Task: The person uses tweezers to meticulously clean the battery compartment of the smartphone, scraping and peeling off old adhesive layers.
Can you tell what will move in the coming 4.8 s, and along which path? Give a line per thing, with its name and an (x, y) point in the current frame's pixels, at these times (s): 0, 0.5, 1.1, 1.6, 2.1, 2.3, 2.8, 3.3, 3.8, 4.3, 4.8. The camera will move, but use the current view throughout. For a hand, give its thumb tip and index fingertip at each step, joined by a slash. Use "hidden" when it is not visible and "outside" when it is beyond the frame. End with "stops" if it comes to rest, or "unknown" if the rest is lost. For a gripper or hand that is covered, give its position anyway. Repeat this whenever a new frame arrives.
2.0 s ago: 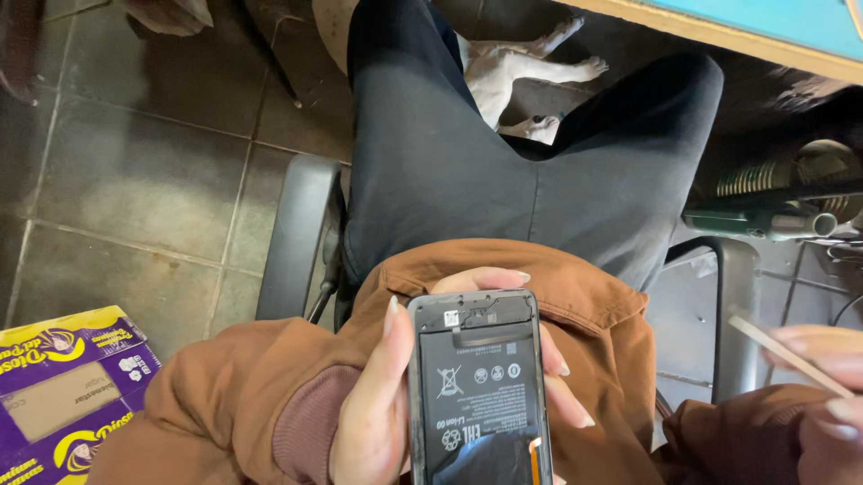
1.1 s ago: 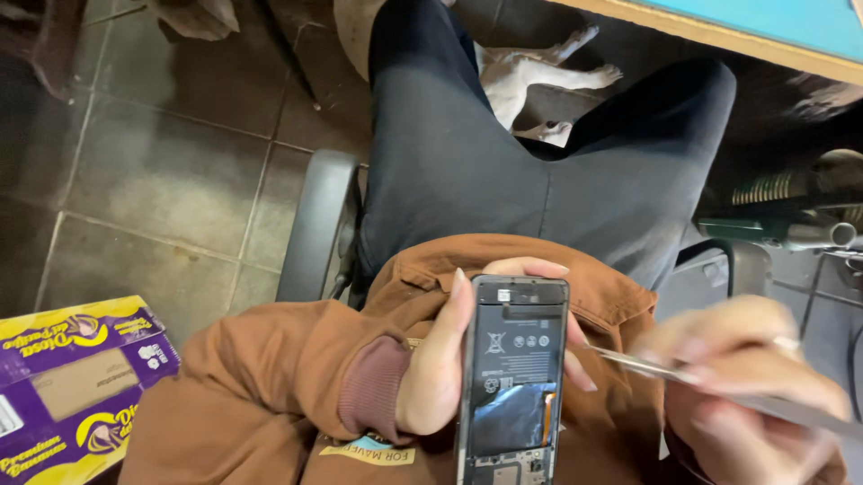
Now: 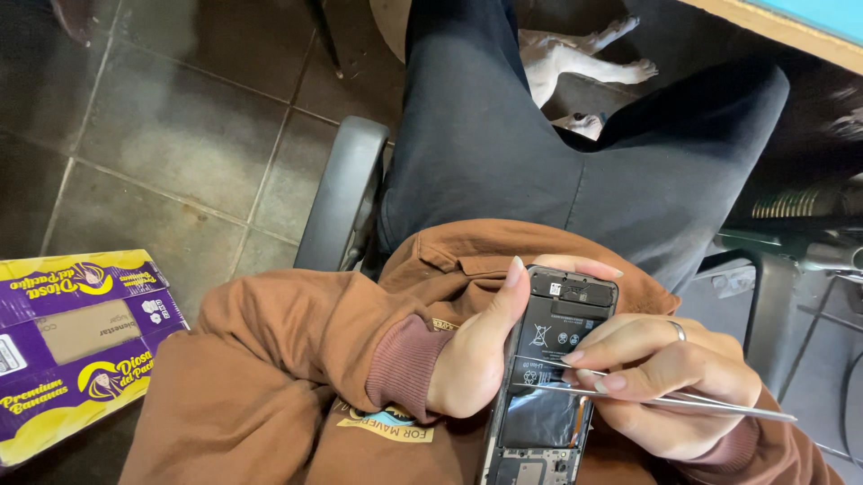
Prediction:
metal tweezers: (650, 396) (634, 405) (663, 406) (652, 403) stops
left hand: (517, 260)/(605, 280) (559, 286)/(606, 284) (547, 275)/(606, 283) (523, 271)/(613, 288) (524, 270)/(615, 287) (525, 272)/(614, 287) (525, 270)/(617, 291) (524, 273)/(612, 291) (521, 271)/(611, 290) (526, 267)/(612, 284) (532, 273)/(621, 292)
right hand: (593, 397)/(613, 393) (585, 383)/(595, 384) (604, 396)/(626, 393) (598, 396)/(619, 402) (600, 404)/(619, 407) stops

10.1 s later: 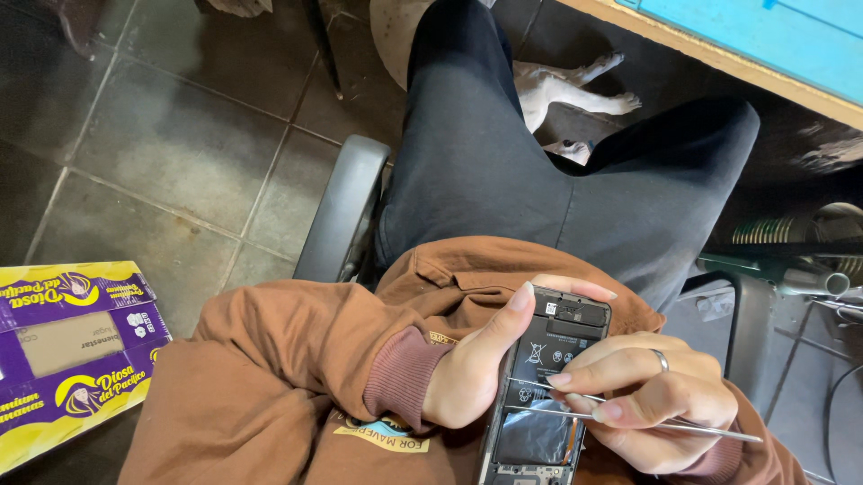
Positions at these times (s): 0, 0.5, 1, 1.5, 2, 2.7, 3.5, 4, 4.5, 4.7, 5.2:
left hand: (523, 295)/(600, 307) (535, 293)/(571, 362) (521, 288)/(601, 301) (524, 285)/(602, 300) (526, 283)/(609, 295) (527, 289)/(596, 301) (534, 294)/(612, 306) (522, 301)/(577, 351) (524, 289)/(599, 304) stops

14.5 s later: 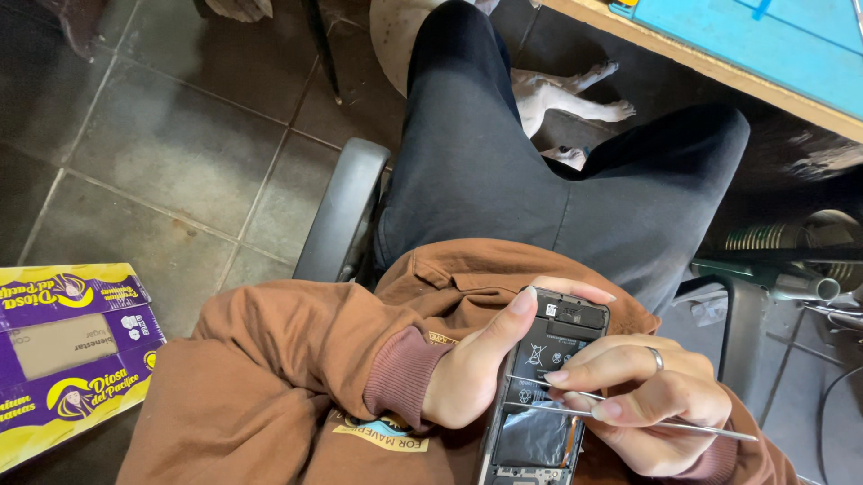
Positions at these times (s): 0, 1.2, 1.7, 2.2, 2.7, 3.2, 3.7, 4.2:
metal tweezers: (628, 416) (633, 401) (595, 396) (577, 401) (577, 391) (574, 388) (575, 387) (600, 390)
right hand: (586, 413)/(612, 420) (618, 417)/(629, 407) (587, 405)/(590, 389) (601, 405)/(575, 390) (593, 393)/(566, 376) (599, 370)/(573, 384) (594, 376)/(575, 378) (588, 376)/(570, 386)

